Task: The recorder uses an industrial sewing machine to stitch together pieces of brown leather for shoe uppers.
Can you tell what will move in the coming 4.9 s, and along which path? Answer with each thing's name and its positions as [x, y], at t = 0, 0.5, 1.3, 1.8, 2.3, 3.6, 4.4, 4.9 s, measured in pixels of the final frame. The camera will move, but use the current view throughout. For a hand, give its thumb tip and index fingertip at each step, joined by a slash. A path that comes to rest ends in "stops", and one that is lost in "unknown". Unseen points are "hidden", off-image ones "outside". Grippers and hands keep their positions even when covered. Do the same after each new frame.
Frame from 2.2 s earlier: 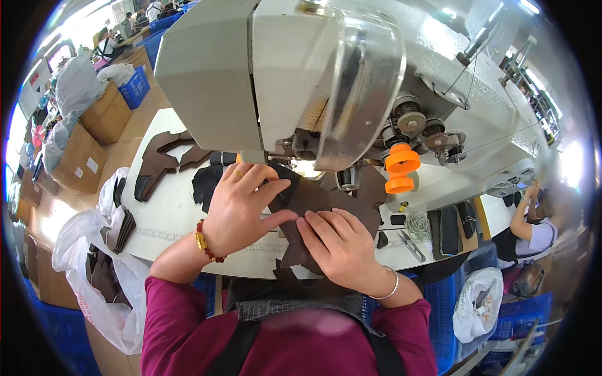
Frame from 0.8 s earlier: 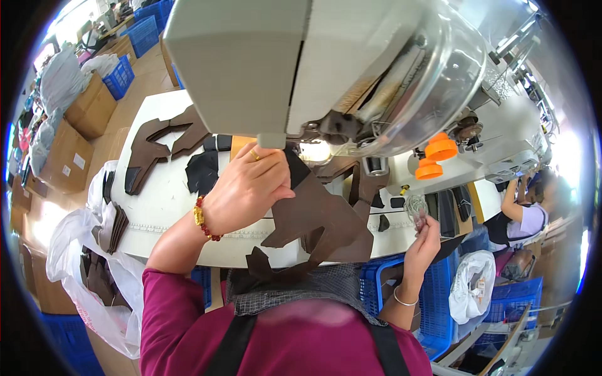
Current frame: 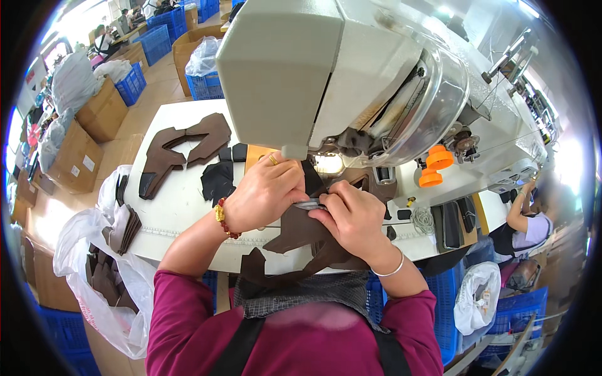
brown leather shoe upper with black patch: [299, 227] [302, 222] [257, 195] stops
metal thread snips: [312, 204] [337, 207] [363, 190] [351, 174] [373, 184] hidden hidden [346, 177]
brass-coloured hinged bobbin cover: hidden hidden [328, 168] [331, 166] [350, 175] hidden hidden hidden
left hand: [302, 199]/[295, 191] [302, 196]/[293, 191] [245, 156]/[245, 143] [276, 156]/[279, 144] [275, 157]/[275, 150] [270, 261]/[273, 256] [274, 261]/[276, 257] [275, 260]/[277, 257]
right hand: [311, 215]/[326, 201] [320, 217]/[340, 198] [331, 185]/[355, 184] [324, 179]/[330, 166] [361, 183]/[367, 166] [342, 200]/[340, 189] [329, 197]/[325, 169] [333, 188]/[329, 167]

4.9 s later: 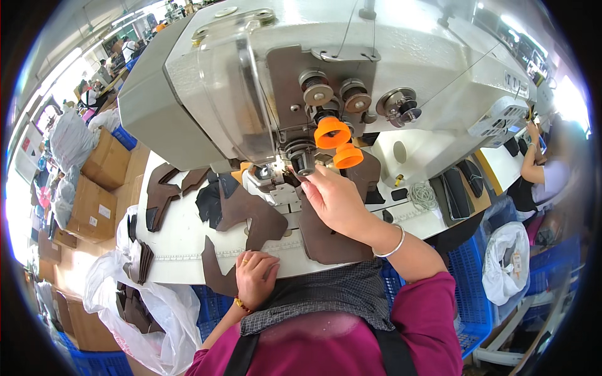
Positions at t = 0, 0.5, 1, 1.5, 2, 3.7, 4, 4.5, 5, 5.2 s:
metal thread snips: [297, 175] [319, 240] [306, 167] [311, 197] [289, 263] [324, 163] [316, 168] [332, 183] [376, 206] [388, 210]
small round metal bobbin case: hidden hidden hidden hidden hidden hidden hidden [304, 189] [287, 240] [284, 250]
left hand: [276, 265]/[276, 262] [264, 261]/[264, 255] [271, 261]/[269, 255] [271, 262]/[268, 254] [260, 249]/[269, 245] [252, 249]/[254, 247] [244, 251]/[246, 247] [302, 219]/[302, 198] [291, 247]/[291, 235] [287, 257]/[284, 248]
right hand: [304, 186]/[295, 167] [322, 245]/[305, 221] [314, 174]/[318, 164] [320, 204]/[299, 182] [298, 270]/[269, 256] [320, 160]/[322, 151] [311, 167]/[315, 157] [313, 194]/[308, 192] [357, 218]/[351, 214] [367, 218]/[361, 214]

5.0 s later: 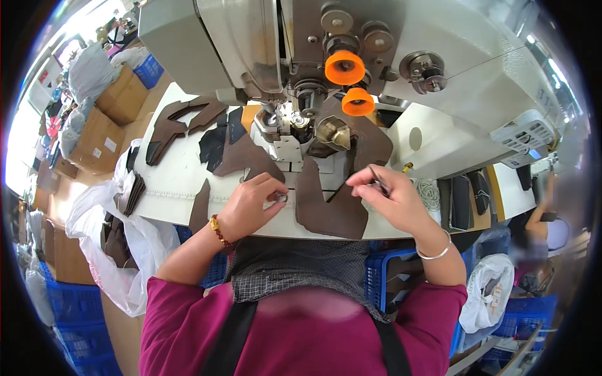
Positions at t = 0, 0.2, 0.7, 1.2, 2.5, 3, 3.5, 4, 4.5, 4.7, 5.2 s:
metal thread snips: [379, 184] [390, 191] [422, 137] [435, 145] [450, 152] [503, 221] [497, 211] [513, 151] [505, 147] [509, 153] [515, 163]
small round metal bobbin case: [280, 197] [275, 208] [283, 207] stops
left hand: [282, 206]/[285, 193] [277, 217]/[275, 206] [284, 202]/[277, 189] [350, 162]/[390, 149] [315, 180]/[328, 163] [343, 233]/[363, 221] [398, 215]/[398, 212] [400, 208]/[401, 201] [421, 190]/[423, 188] [420, 193]/[421, 188] [418, 195]/[420, 191]
right hand: [356, 191]/[352, 186] [366, 193]/[361, 187] [426, 107]/[431, 74] [420, 102]/[443, 69] [446, 105]/[448, 83] [494, 184]/[492, 177] [492, 186]/[486, 180] [506, 139]/[514, 146] [506, 140]/[514, 144] [507, 137]/[514, 149] [501, 136]/[514, 146]

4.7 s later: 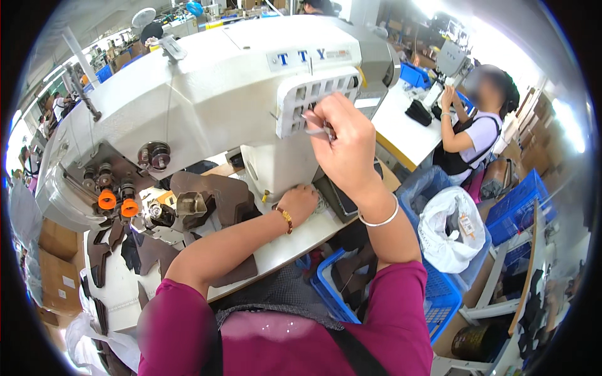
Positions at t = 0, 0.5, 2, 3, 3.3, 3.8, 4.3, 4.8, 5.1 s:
metal thread snips: [320, 130] [335, 132] [285, 233] [197, 276] [194, 265] [195, 255] [208, 278] [196, 209] [205, 220]
small round metal bobbin case: [196, 277] [196, 277] [196, 277] [187, 265] [178, 266] [200, 284] [198, 268] hidden hidden
left hand: [309, 202]/[309, 196] [308, 205]/[309, 200] [186, 277]/[186, 273] [183, 273]/[179, 260] [165, 265]/[171, 258] [192, 287]/[192, 276] [194, 273]/[198, 264] [199, 264]/[211, 260] [191, 269]/[202, 265]
right hand: [311, 117]/[322, 122] [303, 121]/[322, 119] [263, 238]/[272, 242] [182, 273]/[187, 270] [177, 265]/[185, 266] [181, 260]/[187, 258] [199, 273]/[179, 263] [184, 209]/[175, 201] [201, 210]/[177, 208]

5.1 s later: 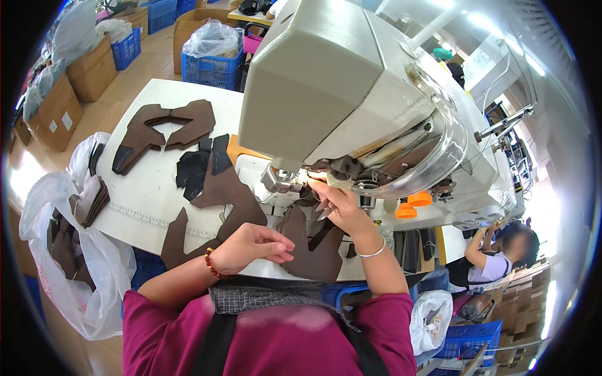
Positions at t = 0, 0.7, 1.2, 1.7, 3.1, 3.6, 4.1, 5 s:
brown leather shoe upper with black patch: [228, 188] [228, 188] [228, 188] [228, 188] [196, 179] [260, 196] [280, 206] [297, 226]
metal thread snips: [326, 211] [317, 220] [308, 228] hidden [384, 256] [367, 243] [375, 257] hidden
brass-coloured hinged bobbin cover: [327, 193] [327, 193] [313, 181] [303, 174] hidden hidden hidden hidden
left hand: [285, 246]/[292, 247] [274, 207]/[272, 197] [289, 205]/[287, 203] [236, 207]/[235, 206] [206, 229]/[200, 199] [273, 245]/[260, 228] [282, 283]/[296, 263] [268, 204]/[284, 196]
right hand: [320, 196]/[310, 181] [337, 181]/[336, 184] [306, 203]/[299, 191] [315, 151]/[315, 147] [376, 253]/[383, 247] [362, 241]/[369, 235] [323, 232]/[314, 216] [359, 233]/[348, 214]

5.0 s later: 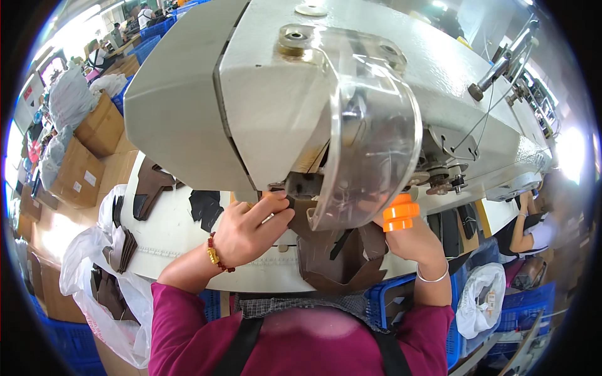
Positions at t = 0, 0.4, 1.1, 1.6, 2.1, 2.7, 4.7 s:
brown leather shoe upper with black patch: [313, 237] [308, 231] [309, 242] [306, 243] [306, 244] stops
left hand: [275, 222]/[286, 211] [278, 227]/[286, 218] [278, 230]/[285, 220] [277, 234]/[286, 225] [277, 240]/[285, 231] [276, 236]/[282, 228] [274, 236]/[280, 231]
right hand: [382, 230]/[365, 213] [355, 251]/[347, 228] [345, 248]/[338, 229] [325, 239]/[306, 227] [331, 226]/[317, 215] [332, 221]/[323, 210] [324, 226]/[300, 217]

